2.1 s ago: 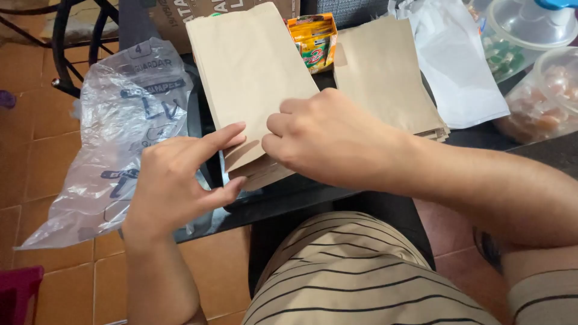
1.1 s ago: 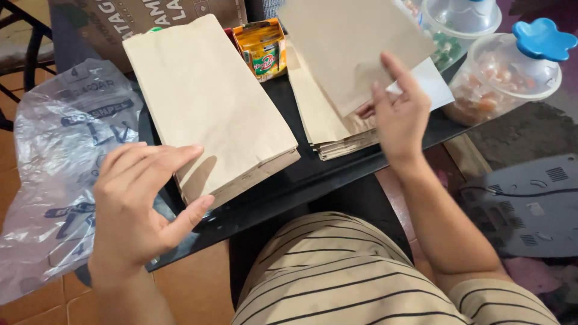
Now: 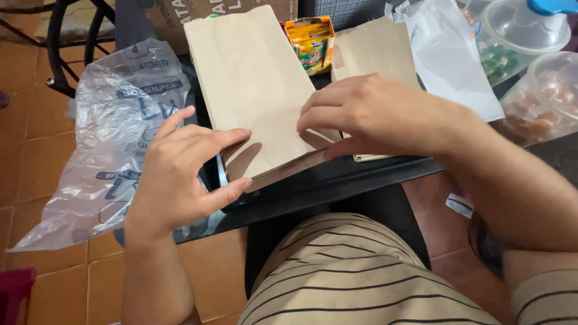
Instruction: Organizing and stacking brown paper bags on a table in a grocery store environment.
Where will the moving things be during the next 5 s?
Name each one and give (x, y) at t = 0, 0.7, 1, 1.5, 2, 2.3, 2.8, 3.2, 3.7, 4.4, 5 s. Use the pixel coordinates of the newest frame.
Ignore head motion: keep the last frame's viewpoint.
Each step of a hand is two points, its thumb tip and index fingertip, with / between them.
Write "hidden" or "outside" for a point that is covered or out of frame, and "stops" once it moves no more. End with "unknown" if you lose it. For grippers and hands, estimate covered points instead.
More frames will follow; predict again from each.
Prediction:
brown paper bag: (255, 88) (253, 88) (251, 86) (279, 57) (406, 58) (410, 61) (394, 79) (380, 79) (380, 79) hidden hidden
brown paper bag: hidden hidden hidden (258, 112) (261, 74) (261, 84) (262, 86) (263, 83) (251, 78) (378, 43) (411, 63)
left hand: (251, 178)/(246, 135) (249, 178)/(244, 136) (251, 172)/(240, 129) (252, 174)/(242, 152) (226, 152)/(236, 141) (226, 149)/(238, 145) (234, 148)/(241, 145) (232, 144)/(241, 146) (226, 166)/(212, 156) (259, 185)/(252, 151) (255, 179)/(251, 149)
right hand: (315, 156)/(314, 138) (321, 133)/(315, 136) (280, 150)/(289, 158) (336, 92)/(300, 43) (426, 108)/(446, 77) (426, 114)/(453, 80) (403, 123)/(421, 94) (385, 130)/(391, 111) (301, 141)/(292, 141) (403, 80)/(406, 43) (416, 112)/(439, 85)

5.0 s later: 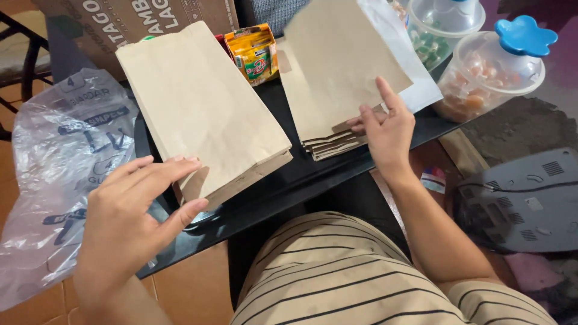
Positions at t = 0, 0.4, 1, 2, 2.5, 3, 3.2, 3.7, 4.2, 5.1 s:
brown paper bag: (345, 61) (321, 80) (321, 80) hidden hidden hidden hidden hidden hidden hidden
brown paper bag: (202, 107) (201, 102) (188, 97) (341, 65) (322, 80) (322, 80) (322, 80) (322, 80) hidden hidden
brown paper bag: hidden hidden hidden (203, 106) (200, 104) (190, 99) (190, 98) (175, 105) (341, 35) (309, 78)
left hand: (205, 199)/(196, 169) (192, 184)/(195, 167) (175, 170)/(178, 160) (206, 194)/(194, 165) (196, 188)/(194, 168) (184, 176)/(189, 163) (179, 176)/(188, 164) (192, 182)/(177, 152) (168, 180)/(178, 146) (170, 175)/(200, 158)
right hand: (362, 106)/(378, 78) (336, 133)/(347, 119) (232, 160)/(236, 164) (365, 90)/(376, 62) (341, 123)/(344, 112) (266, 145)/(261, 126) (276, 142)/(263, 118) (208, 120)/(223, 128) (387, 62)/(403, 40) (294, 132)/(304, 133)

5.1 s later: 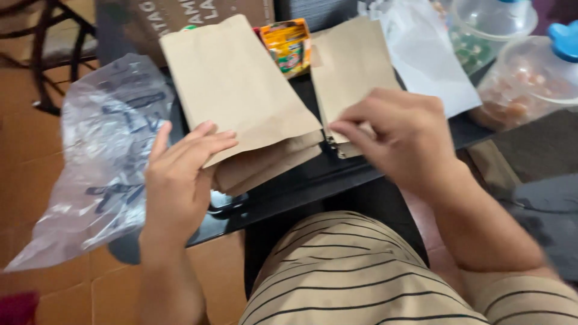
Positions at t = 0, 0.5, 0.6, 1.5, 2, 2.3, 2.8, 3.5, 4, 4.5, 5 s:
brown paper bag: (237, 90) (226, 70) (302, 45) (366, 75) (323, 66) (323, 66) (323, 66) (323, 66) (323, 66) hidden hidden
brown paper bag: hidden (238, 98) (238, 98) (238, 98) (238, 88) (235, 91) (226, 93) (211, 86) (213, 68) (370, 52) (353, 73)
brown paper bag: hidden hidden hidden hidden hidden hidden hidden hidden (231, 151) (237, 90) (235, 87)
left hand: (206, 160)/(235, 145) (228, 167)/(204, 156) (248, 186)/(230, 154) (236, 185)/(233, 153) (225, 169)/(229, 150) (223, 172)/(226, 150) (230, 180)/(224, 148) (228, 173)/(208, 115) (231, 168)/(216, 157) (224, 170)/(222, 155) (212, 154)/(224, 152)
right hand: (330, 126)/(340, 128) (293, 127)/(263, 116) (344, 76)/(356, 21) (375, 121)/(383, 117) (322, 129)/(327, 99) (309, 136)/(301, 90) (264, 148)/(255, 127) (232, 153)/(241, 147) (257, 116)/(230, 118) (414, 89)/(405, 73) (380, 107)/(381, 102)

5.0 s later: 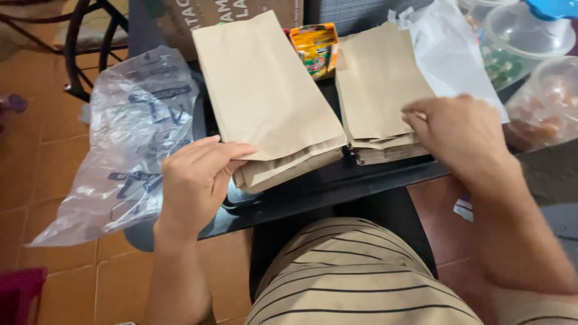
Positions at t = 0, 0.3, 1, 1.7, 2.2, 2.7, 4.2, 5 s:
brown paper bag: (266, 87) (258, 86) (329, 49) (388, 81) (388, 81) hidden hidden hidden
brown paper bag: hidden hidden (263, 96) (270, 90) (265, 88) (337, 47) (382, 69) (382, 69)
brown paper bag: hidden hidden hidden hidden hidden (265, 97) (249, 83) (253, 71)
left hand: (239, 151)/(251, 150) (240, 154)/(240, 151) (257, 175)/(255, 162) (226, 156)/(254, 154) (233, 150)/(248, 147) (246, 164)/(241, 148) (240, 155)/(238, 134) (255, 163)/(251, 149)
right hand: (407, 117)/(407, 112) (256, 177)/(274, 152) (368, 59)/(349, 39) (410, 128)/(413, 125) (276, 159)/(283, 153) (380, 75)/(367, 28) (272, 146)/(274, 126) (304, 94)/(295, 92)

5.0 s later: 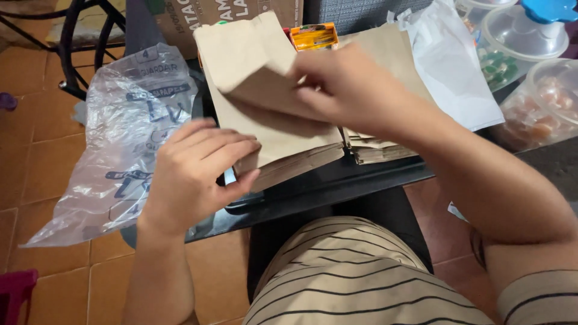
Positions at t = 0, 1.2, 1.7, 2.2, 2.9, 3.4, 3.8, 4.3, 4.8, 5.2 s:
brown paper bag: (257, 68) (388, 74) (388, 74) hidden hidden hidden hidden hidden hidden hidden
brown paper bag: (275, 135) (265, 80) (267, 70) (409, 70) (389, 79) (389, 79) (389, 79) hidden hidden hidden
brown paper bag: hidden hidden (261, 130) (261, 130) (267, 83) (257, 84) (259, 67) (428, 49) (403, 72) (403, 72)
brown paper bag: hidden hidden hidden hidden hidden hidden (261, 144) (272, 80) stops
left hand: (259, 160)/(255, 146) (240, 135)/(248, 139) (249, 147)/(232, 145) (258, 178)/(248, 139) (259, 166)/(248, 137) (251, 162)/(243, 140) (262, 163)/(218, 96) (246, 152)/(255, 147) (237, 150)/(253, 144) (231, 134)/(250, 135)
right hand: (307, 91)/(299, 90) (335, 135)/(344, 129) (312, 123)/(282, 80) (424, 108)/(444, 77) (393, 125)/(398, 104) (280, 149)/(284, 136) (277, 126)/(261, 98) (454, 87)/(457, 62) (425, 118)/(412, 106) (328, 143)/(330, 117)

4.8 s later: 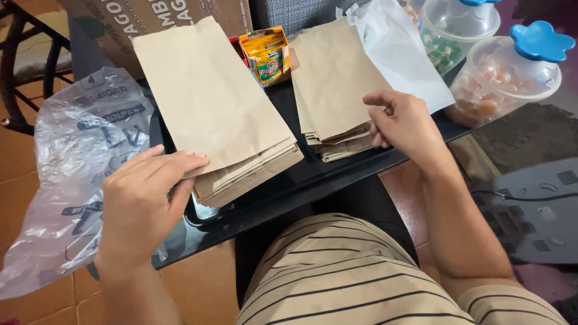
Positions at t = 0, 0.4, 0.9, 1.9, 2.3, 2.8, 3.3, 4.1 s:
brown paper bag: (212, 96) (201, 95) (214, 73) (315, 62) (315, 62) (315, 62) (315, 62) hidden
brown paper bag: hidden hidden (217, 133) (217, 133) (212, 98) (198, 94) (205, 78) (338, 79)
brown paper bag: hidden hidden hidden hidden hidden hidden (218, 147) (210, 92)
left hand: (186, 169)/(202, 161) (170, 156)/(193, 154) (219, 186)/(196, 155) (224, 190)/(206, 123) (220, 178)/(200, 123) (217, 171)/(203, 126) (223, 176)/(168, 111) (189, 159)/(201, 147)
right hand: (375, 111)/(364, 100) (276, 150)/(272, 125) (300, 114)/(265, 78) (331, 140)/(328, 121) (291, 138)/(281, 116) (249, 143)/(242, 134) (284, 108)/(279, 111) (357, 117)/(356, 102)

